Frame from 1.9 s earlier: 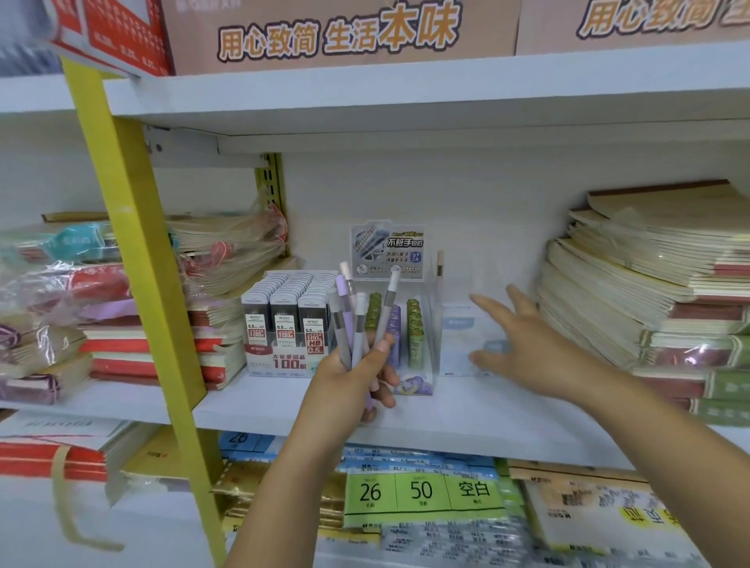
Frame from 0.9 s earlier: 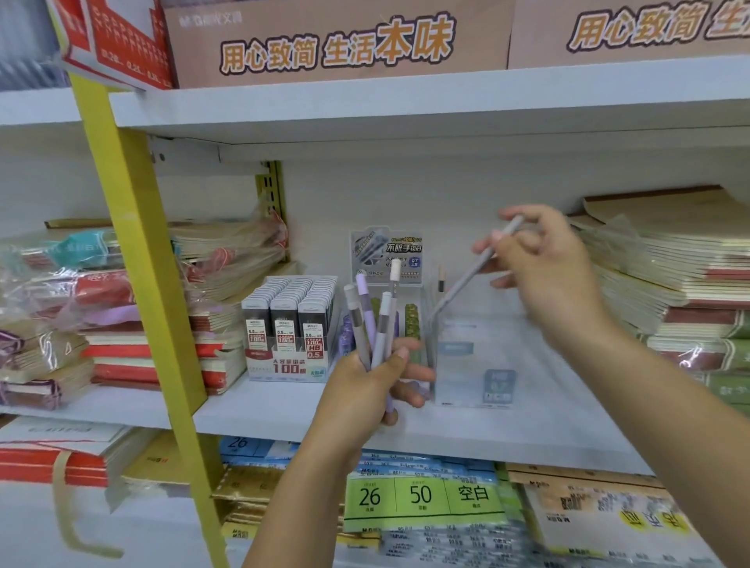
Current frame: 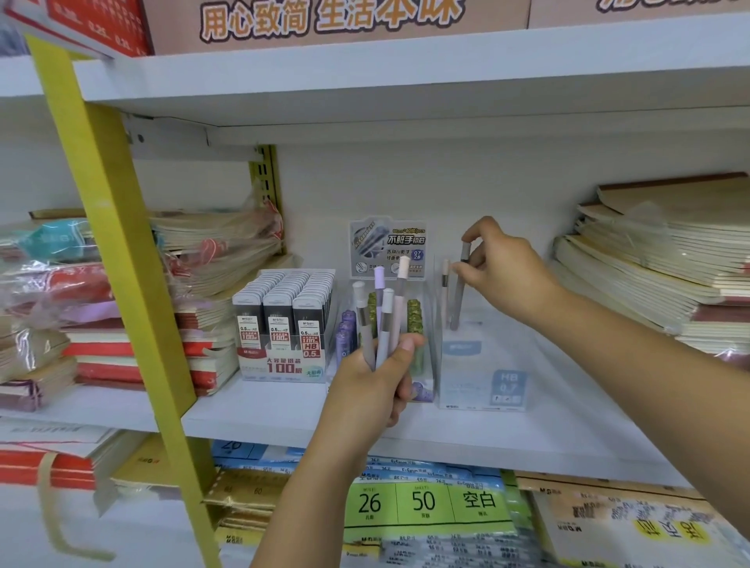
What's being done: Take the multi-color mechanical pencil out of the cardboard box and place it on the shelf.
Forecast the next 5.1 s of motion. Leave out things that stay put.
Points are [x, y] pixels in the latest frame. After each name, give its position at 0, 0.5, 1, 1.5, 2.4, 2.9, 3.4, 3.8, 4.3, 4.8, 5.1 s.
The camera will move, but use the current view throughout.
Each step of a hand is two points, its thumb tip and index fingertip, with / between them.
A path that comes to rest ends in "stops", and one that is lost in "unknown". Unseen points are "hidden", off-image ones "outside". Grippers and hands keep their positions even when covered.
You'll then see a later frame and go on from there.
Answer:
bunch of pastel mechanical pencils: [382, 337] [386, 337] [387, 349] [383, 351] [392, 355] [383, 359] [392, 359] [394, 355] hidden hidden hidden
pale pink mechanical pencil: hidden hidden [487, 257] [451, 288] [449, 292] stops
purple mechanical pencil: hidden hidden hidden hidden [413, 322] [482, 273] [470, 288] [466, 297] stops
light gray mechanical pencil: hidden hidden hidden hidden hidden hidden hidden hidden [375, 346] [404, 349] [403, 341]
left hand: [406, 334]/[424, 335] [413, 337]/[432, 337] [419, 342]/[430, 346] [401, 350]/[422, 337] [416, 342]/[433, 332] [410, 351]/[411, 366] [408, 346]/[426, 349] [422, 344]/[441, 340] [418, 351]/[424, 356] [413, 360]/[414, 373] [405, 352]/[412, 371]
right hand: [455, 264]/[465, 245] [465, 249]/[456, 240] [509, 223]/[523, 202] [449, 266]/[457, 252] [423, 280]/[414, 262] [488, 245]/[486, 230] [466, 262]/[473, 245] [471, 261]/[468, 252] [499, 232]/[510, 213] [475, 260]/[480, 245] [468, 259]/[480, 241]

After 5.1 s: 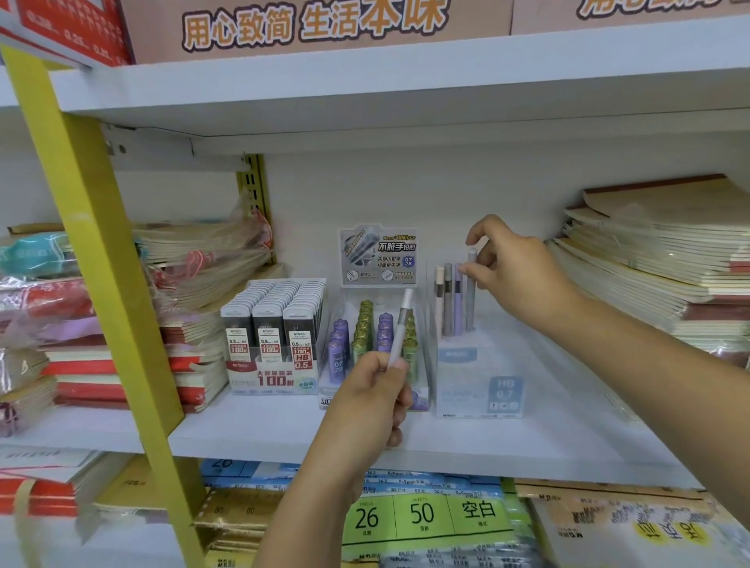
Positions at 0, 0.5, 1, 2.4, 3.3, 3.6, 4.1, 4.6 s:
light gray mechanical pencil: [396, 349] [399, 335] [476, 265] [448, 303] hidden hidden hidden hidden
left hand: [399, 360]/[406, 379] [401, 349]/[414, 371] [434, 352]/[430, 326] [431, 373]/[449, 332] outside outside outside outside
right hand: [459, 264]/[470, 246] [465, 274]/[468, 260] [494, 228]/[497, 211] [461, 281]/[441, 262] outside outside outside outside

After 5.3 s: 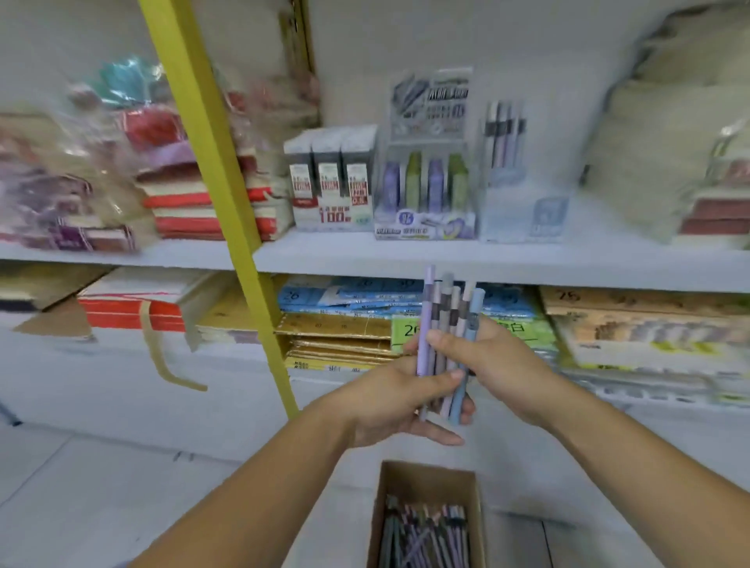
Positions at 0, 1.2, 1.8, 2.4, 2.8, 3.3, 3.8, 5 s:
bunch of pastel mechanical pencils: [446, 345] [438, 168] [440, 167] [443, 170] [447, 168] [454, 164] [439, 168] [435, 174]
blue mechanical pencil: hidden [533, 125] [535, 125] [536, 130] [532, 142] [531, 132] [530, 118] [530, 118]
pale pink mechanical pencil: hidden hidden hidden hidden hidden [479, 168] [520, 124] [491, 142]
left hand: [460, 373]/[471, 378] [456, 178]/[471, 194] [462, 177]/[473, 196] [464, 180]/[475, 197] [469, 180]/[480, 194] [479, 173]/[494, 181] [465, 178]/[483, 190] [465, 182]/[479, 186]
right hand: [425, 329]/[415, 337] [528, 115]/[539, 88] [530, 114]/[542, 83] [539, 106]/[547, 82] [539, 123]/[542, 108] [489, 115]/[490, 91] [527, 89]/[548, 53] [491, 117]/[499, 86]

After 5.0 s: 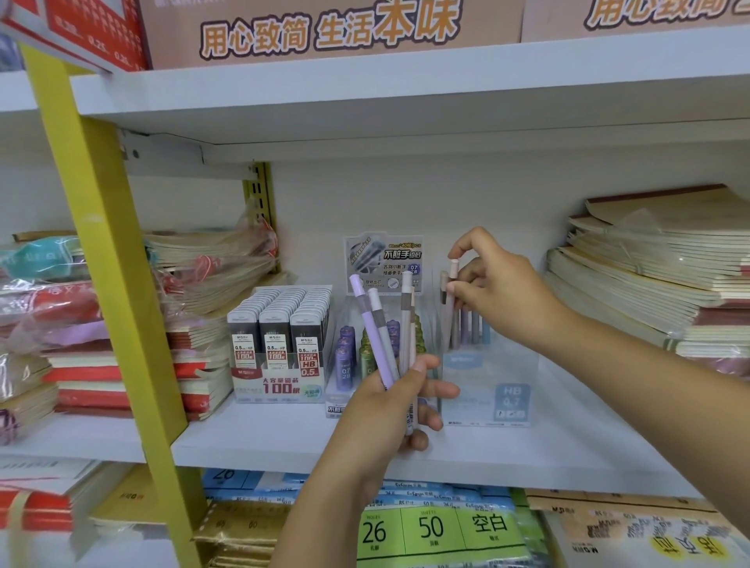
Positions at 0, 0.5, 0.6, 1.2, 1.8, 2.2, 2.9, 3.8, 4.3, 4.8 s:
gray mechanical pencil: hidden hidden hidden hidden hidden hidden [491, 276] [463, 310] [459, 316] [459, 316]
left hand: [424, 359]/[440, 359] [427, 358]/[442, 358] [427, 359]/[442, 358] [426, 358]/[450, 362] [426, 358]/[441, 359] [421, 360]/[441, 362] [420, 362]/[428, 374] [410, 359]/[418, 373] [422, 357]/[439, 367] [424, 361]/[430, 377]
right hand: [447, 284]/[452, 261] [451, 290]/[451, 269] [451, 299]/[448, 280] [461, 264]/[462, 248] [451, 284]/[453, 267] [444, 302]/[452, 286] [511, 236]/[524, 215] [459, 284]/[469, 268] [458, 270]/[451, 266] [506, 234]/[510, 212]

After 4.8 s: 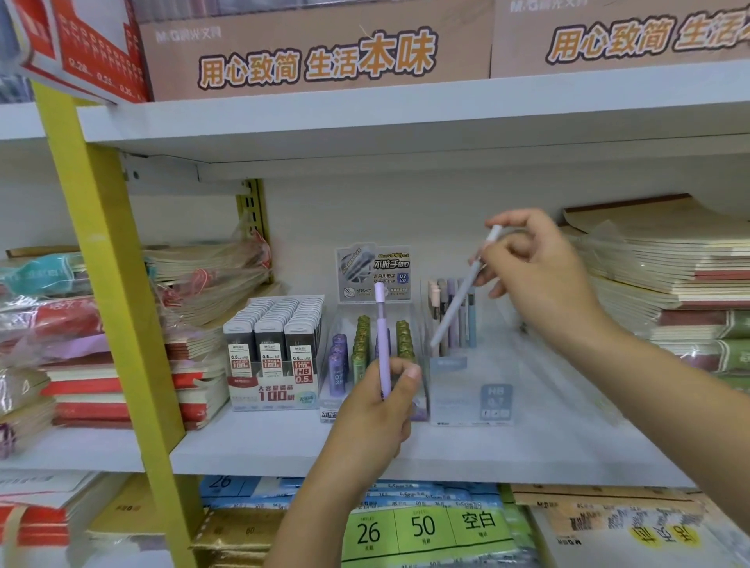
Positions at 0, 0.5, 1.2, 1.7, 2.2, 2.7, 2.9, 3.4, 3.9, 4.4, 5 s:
pale blue-white mechanical pencil: [465, 286] [473, 307] [466, 315] hidden hidden hidden hidden [465, 318] stops
purple mechanical pencil: [383, 345] [383, 346] [402, 338] [430, 324] [458, 312] [458, 312] [456, 313] [454, 320] stops
left hand: [412, 365]/[418, 380] [395, 356]/[405, 381] [408, 357]/[412, 384] [440, 349]/[448, 354] [450, 394]/[440, 335] [451, 393]/[439, 335] [450, 394]/[440, 337] [437, 395]/[433, 341] outside outside outside
right hand: [485, 244]/[487, 225] [471, 284]/[473, 268] [463, 295]/[468, 278] [446, 278]/[442, 263] [456, 282]/[458, 279] [449, 285]/[459, 272] [458, 280]/[458, 274] [500, 283]/[484, 250] outside outside outside

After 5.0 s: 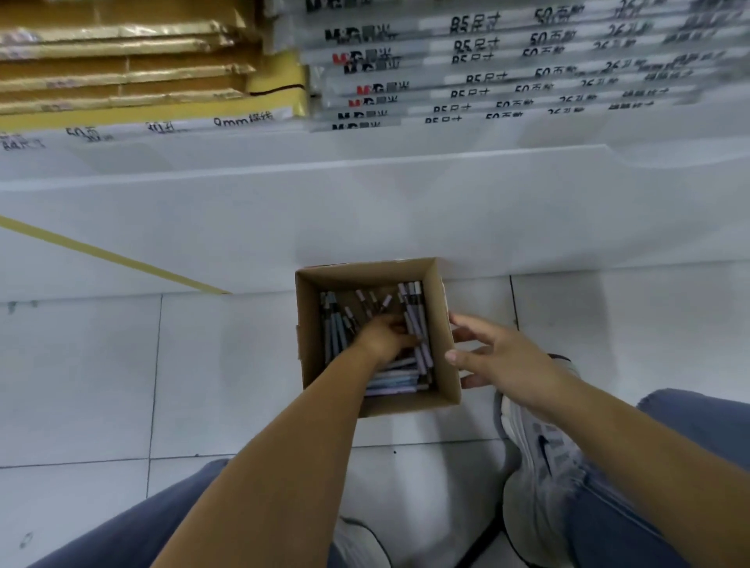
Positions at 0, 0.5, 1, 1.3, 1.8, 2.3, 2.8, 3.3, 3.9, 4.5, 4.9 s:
bunch of pastel mechanical pencils: [415, 328] [413, 331] [414, 335] [408, 336] [364, 339] hidden hidden hidden hidden hidden hidden
left hand: [419, 340]/[416, 326] [427, 338]/[427, 326] [429, 336]/[432, 325] [427, 332]/[430, 326] [396, 320]/[404, 321] unknown
right hand: [445, 350]/[442, 308] [445, 351]/[438, 309] [445, 351]/[436, 310] [447, 350]/[439, 309] [433, 279]/[423, 274] unknown

